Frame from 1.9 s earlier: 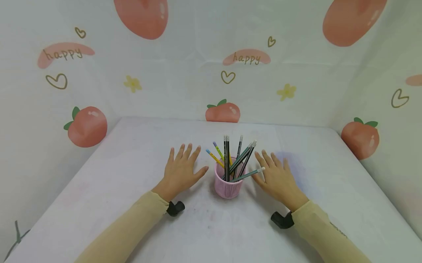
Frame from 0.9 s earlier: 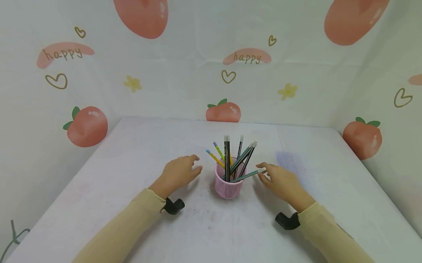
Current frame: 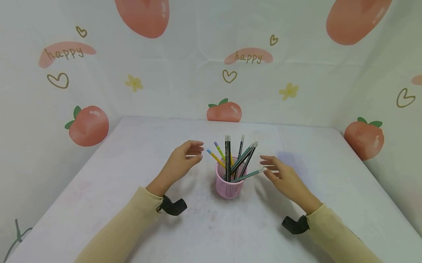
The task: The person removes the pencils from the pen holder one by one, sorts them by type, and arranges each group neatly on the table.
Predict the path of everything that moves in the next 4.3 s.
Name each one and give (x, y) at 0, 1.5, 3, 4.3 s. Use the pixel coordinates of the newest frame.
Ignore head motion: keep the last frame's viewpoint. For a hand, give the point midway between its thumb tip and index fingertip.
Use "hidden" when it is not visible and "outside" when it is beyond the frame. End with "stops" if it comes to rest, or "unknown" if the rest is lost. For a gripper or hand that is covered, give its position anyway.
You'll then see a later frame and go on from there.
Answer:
left hand: (201, 151) (208, 153) (213, 155) (214, 159)
right hand: (260, 165) (246, 175) (237, 180) (233, 178)

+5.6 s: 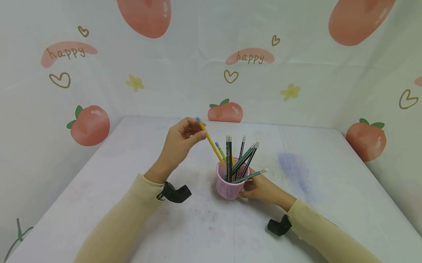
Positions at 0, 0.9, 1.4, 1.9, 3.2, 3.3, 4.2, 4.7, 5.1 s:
yellow pencil with blue eraser: (211, 142) (195, 162) (197, 174) (197, 175) stops
left hand: (203, 130) (193, 142) (197, 156) (198, 158) (196, 154) (197, 152) (206, 142) (214, 152) (214, 153)

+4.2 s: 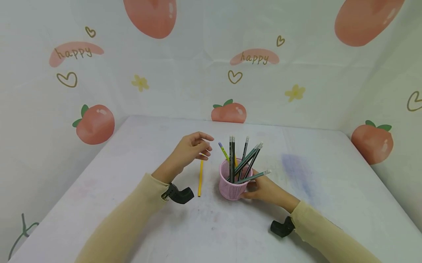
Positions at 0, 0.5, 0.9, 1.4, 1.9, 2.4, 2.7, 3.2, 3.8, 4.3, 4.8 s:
lime green pencil with purple eraser: (227, 156) (227, 156) (227, 156) (229, 156) (239, 161) (243, 170) (229, 178) stops
left hand: (209, 142) (217, 152) (217, 153) (223, 150) (234, 157) (239, 165) (232, 157) (221, 145) (226, 148) (232, 153) (230, 150)

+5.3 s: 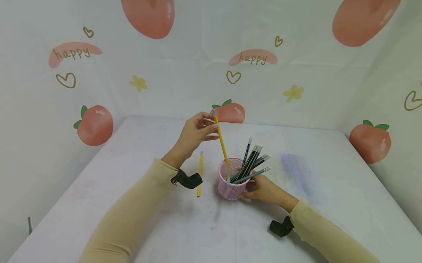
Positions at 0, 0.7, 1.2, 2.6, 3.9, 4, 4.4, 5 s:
yellow pencil with blue eraser: (222, 140) (196, 145) (192, 171) (192, 177) stops
left hand: (215, 124) (194, 119) (193, 149) (194, 159) (196, 142) (199, 143) (214, 161) (226, 181)

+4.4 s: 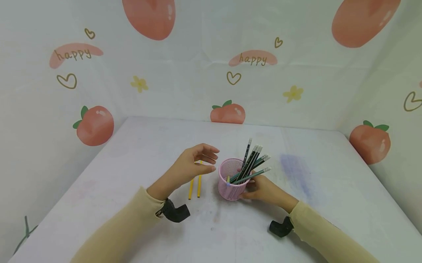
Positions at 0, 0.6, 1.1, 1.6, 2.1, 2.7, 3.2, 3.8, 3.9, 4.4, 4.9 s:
lime green pencil with purple eraser: (228, 179) (228, 179) (228, 181) (225, 168) (207, 135) (190, 146) (185, 167) (185, 176) (185, 176) (186, 177) (185, 180)
left hand: (215, 161) (226, 181) (227, 184) (224, 163) (201, 118) (185, 122) (186, 144) (188, 157) stops

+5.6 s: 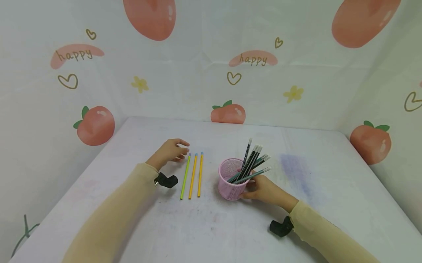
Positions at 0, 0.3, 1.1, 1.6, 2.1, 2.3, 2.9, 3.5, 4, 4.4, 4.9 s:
left hand: (186, 148) (192, 138) (227, 150) (225, 156) (222, 159) (223, 164) (224, 176) (225, 183) stops
right hand: (238, 185) (238, 186) (237, 185) (238, 186) (238, 186) (238, 185) (238, 186) (238, 186) (238, 187) (238, 186) (246, 181)

